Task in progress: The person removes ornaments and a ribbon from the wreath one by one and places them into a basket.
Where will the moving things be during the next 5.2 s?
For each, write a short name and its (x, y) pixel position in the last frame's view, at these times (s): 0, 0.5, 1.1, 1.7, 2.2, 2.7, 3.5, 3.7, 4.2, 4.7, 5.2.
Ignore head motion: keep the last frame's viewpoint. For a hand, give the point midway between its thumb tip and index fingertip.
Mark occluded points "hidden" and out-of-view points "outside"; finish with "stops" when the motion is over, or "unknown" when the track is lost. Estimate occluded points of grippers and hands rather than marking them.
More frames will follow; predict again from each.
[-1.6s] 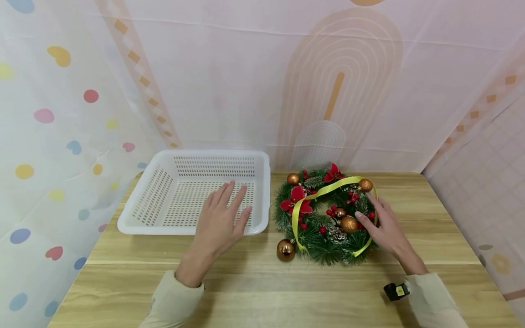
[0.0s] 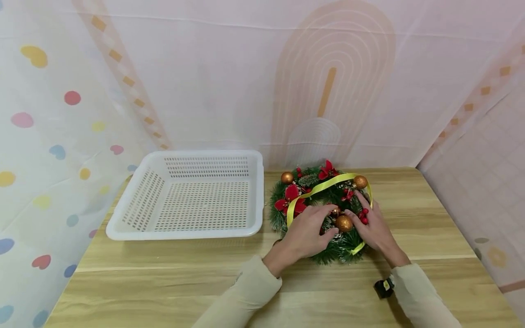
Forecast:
glittery orange ball ornament: (345, 223) (344, 223) (334, 213) (318, 201) (318, 199) (320, 196) (328, 195) (325, 194) (308, 192) (277, 186) (244, 188)
left hand: (324, 217) (336, 217) (328, 208) (311, 194) (310, 192) (310, 191) (317, 188) (315, 187) (298, 185) (267, 179) (233, 181)

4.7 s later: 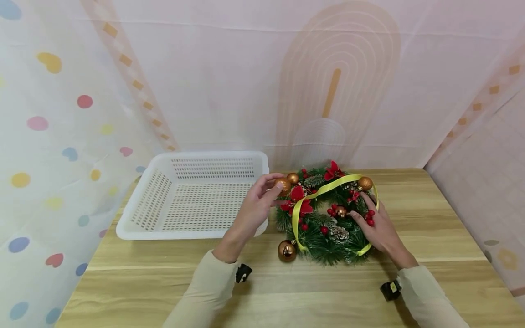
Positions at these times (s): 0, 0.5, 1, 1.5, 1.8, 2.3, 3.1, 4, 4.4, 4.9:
glittery orange ball ornament: (282, 187) (250, 189) (223, 193) (220, 193) (220, 193) (232, 212) stops
left hand: (272, 180) (239, 182) (215, 187) (210, 188) (209, 186) (210, 187) (279, 227) (283, 234) stops

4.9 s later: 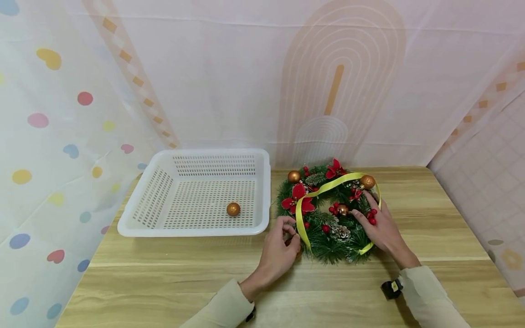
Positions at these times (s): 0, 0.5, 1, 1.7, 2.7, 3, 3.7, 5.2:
shiny copper ball ornament: (294, 249) (298, 248) (299, 245) (303, 245) (298, 240) (289, 233) (255, 213) (214, 212)
left hand: (285, 229) (287, 225) (288, 219) (295, 218) (288, 213) (278, 206) (244, 186) (204, 188)

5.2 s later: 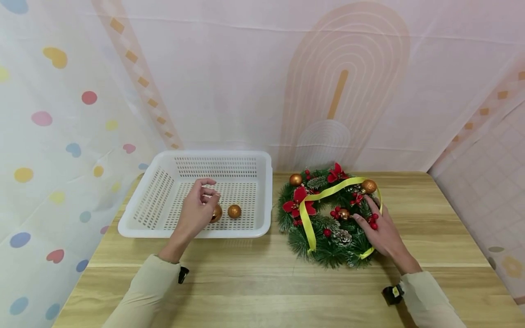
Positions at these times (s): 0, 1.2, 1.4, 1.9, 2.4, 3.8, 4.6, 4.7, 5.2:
shiny copper ball ornament: (215, 213) (226, 216) stops
small satin gold ball ornament: (295, 180) (295, 180) (295, 180) (295, 180) (295, 180) (295, 180) (293, 189) (293, 192) (295, 194)
left hand: (206, 189) (229, 193) (244, 196) (261, 200) (262, 201) (263, 200) stops

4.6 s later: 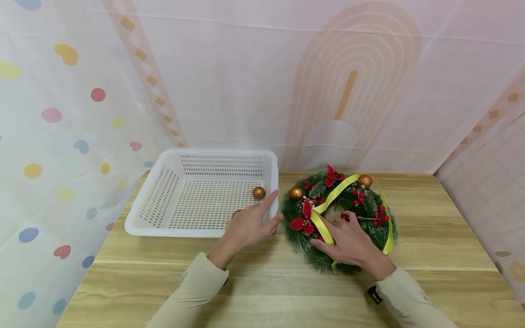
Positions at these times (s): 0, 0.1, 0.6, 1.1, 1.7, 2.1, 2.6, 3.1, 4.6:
small satin gold ball ornament: (296, 193) (297, 196) (299, 198) (300, 198) (299, 204) (301, 214) (301, 214) (303, 213) (310, 206)
left hand: (268, 202) (268, 202) (268, 202) (268, 202) (268, 202) (268, 202) (268, 201) (302, 204) (303, 201)
right hand: (301, 227) (305, 229) (303, 221) (295, 222) (299, 230) (308, 237) (316, 231) stops

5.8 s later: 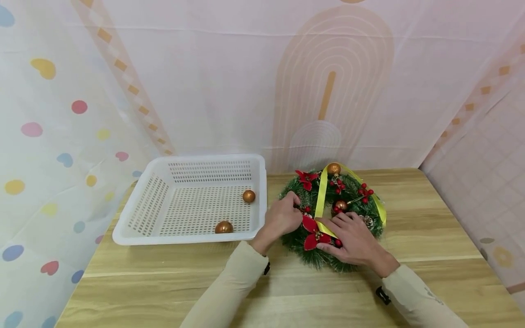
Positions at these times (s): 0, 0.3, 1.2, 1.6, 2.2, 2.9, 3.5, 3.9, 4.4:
left hand: (285, 208) (286, 204) (299, 196) (305, 201) (308, 202) (307, 201) (302, 198) (292, 199) (291, 203)

